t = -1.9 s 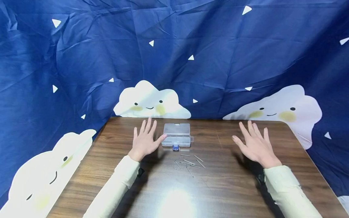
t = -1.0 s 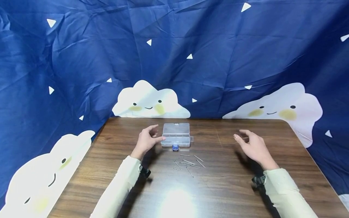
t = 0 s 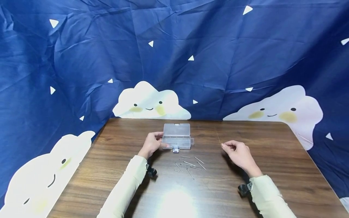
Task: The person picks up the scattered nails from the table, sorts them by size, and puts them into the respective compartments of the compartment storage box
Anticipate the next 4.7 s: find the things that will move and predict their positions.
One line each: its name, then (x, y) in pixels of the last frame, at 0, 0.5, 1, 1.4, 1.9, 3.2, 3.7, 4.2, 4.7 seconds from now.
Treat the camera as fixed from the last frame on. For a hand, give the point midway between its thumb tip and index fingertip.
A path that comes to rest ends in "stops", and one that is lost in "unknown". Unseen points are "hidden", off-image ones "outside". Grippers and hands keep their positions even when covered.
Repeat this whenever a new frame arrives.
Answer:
thin silver nail: (201, 165) (201, 165) (201, 165) (201, 165) (200, 165) (193, 150) (188, 145) (184, 143) (182, 144)
right hand: (227, 145) (220, 151) (211, 165) (209, 168) (209, 167) (200, 149) (196, 145) (192, 142) (191, 142)

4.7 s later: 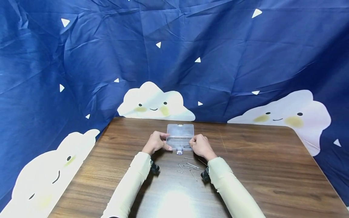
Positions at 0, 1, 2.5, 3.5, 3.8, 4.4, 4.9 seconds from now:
silver nail: (202, 162) (202, 162) (202, 162) (202, 162) (202, 162) (200, 158) (198, 154)
right hand: (195, 143) (197, 142) (205, 156) (209, 165) (210, 166) (208, 160) (206, 154)

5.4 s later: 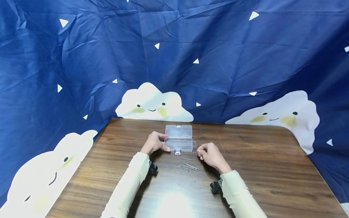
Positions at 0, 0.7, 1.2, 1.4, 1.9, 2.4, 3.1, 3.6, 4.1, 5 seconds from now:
silver nail: (193, 151) (190, 148) (187, 145) (186, 145) (185, 146) stops
right hand: (202, 151) (198, 148) (195, 145) (194, 145) (193, 144) (191, 144) (190, 144) (192, 145) (193, 149) (193, 159)

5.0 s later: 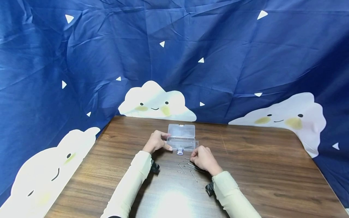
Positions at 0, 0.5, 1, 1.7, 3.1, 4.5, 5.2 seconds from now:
silver nail: (189, 159) (189, 160) (189, 158) (188, 150) (187, 146) (187, 147) hidden
right hand: (195, 159) (198, 162) (200, 158) (197, 148) (196, 144) (196, 147) (199, 158)

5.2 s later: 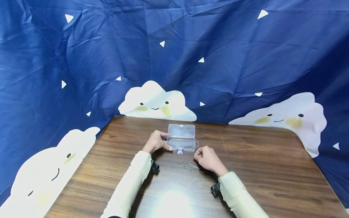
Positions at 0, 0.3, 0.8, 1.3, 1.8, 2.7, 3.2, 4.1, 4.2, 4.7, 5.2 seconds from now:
silver nail: (193, 165) (193, 165) (193, 165) (193, 165) (193, 163) (190, 152) (187, 147) (184, 142) stops
right hand: (199, 157) (199, 161) (202, 167) (203, 168) (205, 168) (199, 152) (196, 148) (192, 141) (192, 140) stops

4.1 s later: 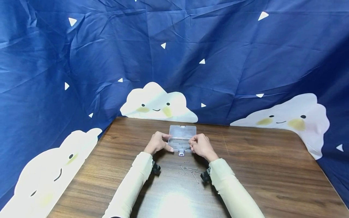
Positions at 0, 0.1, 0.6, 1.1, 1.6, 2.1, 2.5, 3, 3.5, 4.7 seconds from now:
right hand: (194, 142) (194, 142) (193, 140) (193, 139) (192, 139) (193, 138) (196, 143) (195, 148) (197, 155) (199, 168)

